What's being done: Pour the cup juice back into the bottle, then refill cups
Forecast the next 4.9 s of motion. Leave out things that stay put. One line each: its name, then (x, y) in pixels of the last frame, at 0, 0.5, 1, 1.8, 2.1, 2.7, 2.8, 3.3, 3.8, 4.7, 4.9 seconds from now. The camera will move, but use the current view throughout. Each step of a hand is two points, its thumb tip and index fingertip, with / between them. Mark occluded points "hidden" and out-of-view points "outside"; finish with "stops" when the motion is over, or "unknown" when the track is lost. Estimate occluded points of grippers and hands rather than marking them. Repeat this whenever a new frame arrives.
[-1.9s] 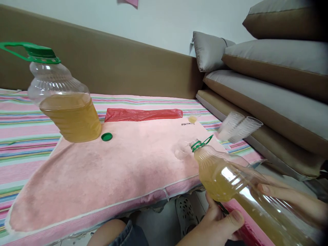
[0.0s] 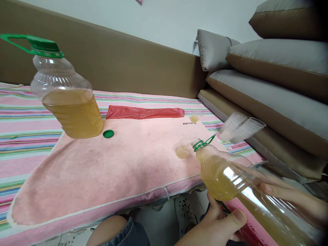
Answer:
open juice bottle with green handle: (249, 195) (246, 192) (237, 183) (88, 148) (76, 141) (63, 142) (65, 135) stops
clear plastic cup: (183, 150) (183, 150) (183, 150) (183, 150) (183, 150) (183, 150) (183, 150) (183, 150) (183, 149) (206, 128) (207, 122)
left hand: (246, 214)/(235, 187) (243, 207)/(225, 174) (241, 224)/(206, 156) outside outside (10, 192)/(14, 176) (28, 189)/(24, 172) (150, 157)/(148, 148) (181, 156)/(177, 145) (191, 162)/(193, 153) (187, 159)/(189, 151)

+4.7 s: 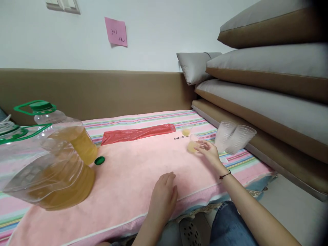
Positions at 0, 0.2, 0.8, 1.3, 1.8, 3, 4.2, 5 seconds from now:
open juice bottle with green handle: (46, 172) (46, 172) (46, 172) (46, 172) (46, 172) (46, 172) (46, 172) (54, 180)
clear plastic cup: (193, 145) (196, 137) stops
clear plastic cup: hidden hidden hidden hidden hidden (232, 125) (167, 173) (165, 175)
left hand: (173, 187)/(177, 175) (168, 184)/(171, 174) (163, 184)/(166, 173) (162, 183)/(164, 173) (172, 177)/(174, 171) (232, 142)/(214, 125) (87, 171)/(89, 163) outside/(16, 191)
right hand: (194, 146)/(198, 142) (196, 138)/(200, 136) (193, 137)/(198, 134) (195, 139)/(200, 133) (228, 137)/(230, 134) (245, 129)/(241, 127) (174, 176)/(171, 173) (43, 204)/(67, 159)

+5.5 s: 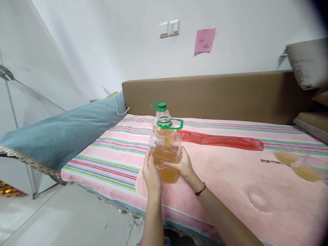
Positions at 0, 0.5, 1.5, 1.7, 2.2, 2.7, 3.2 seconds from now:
open juice bottle with green handle: (166, 152) (225, 172) outside outside outside outside outside
left hand: (151, 154)/(154, 147) (209, 188)/(212, 157) unknown
right hand: (164, 163)/(173, 146) (244, 202)/(242, 166) unknown

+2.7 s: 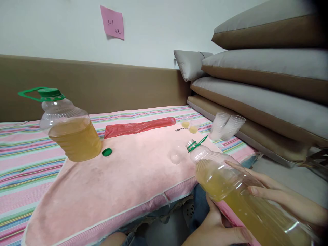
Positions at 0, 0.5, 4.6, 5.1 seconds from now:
open juice bottle with green handle: (238, 195) (237, 193) (226, 189) (228, 189)
left hand: (261, 241)/(237, 186) (254, 231)/(232, 189) (239, 215)/(231, 189) (240, 217)/(233, 190)
right hand: (243, 185)/(226, 166) (238, 179)/(221, 166) unknown

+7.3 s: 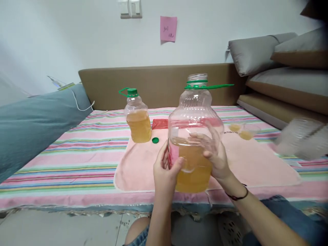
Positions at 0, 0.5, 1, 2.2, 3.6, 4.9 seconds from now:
open juice bottle with green handle: (195, 140) (145, 136) (143, 139) (132, 137) stops
clear plastic cup: (223, 157) (223, 157) (223, 157) (223, 157) (248, 140) (261, 138)
left hand: (182, 154)/(170, 141) (165, 161)/(144, 154) (171, 164)/(151, 154) (215, 163)/(210, 154) (233, 168)/(233, 161) (235, 187)/(240, 182)
right hand: (203, 152)/(205, 122) (142, 144)/(154, 122) (140, 148)/(150, 125) (237, 153)/(233, 145) (252, 142)/(255, 135) (260, 136)/(267, 135)

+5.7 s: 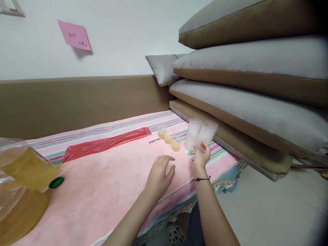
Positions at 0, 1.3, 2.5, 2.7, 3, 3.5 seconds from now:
open juice bottle with green handle: (18, 208) (18, 208) (18, 208) (18, 208) (4, 203) (21, 200)
clear plastic cup: hidden (180, 127) (135, 187) stops
left hand: (173, 166)/(176, 162) (185, 131)/(174, 115) (57, 195)/(30, 182) outside outside outside
right hand: (195, 145)/(201, 141) (199, 144)/(201, 139) (183, 155)/(186, 150) (176, 158)/(180, 154) (144, 177)/(147, 167) outside

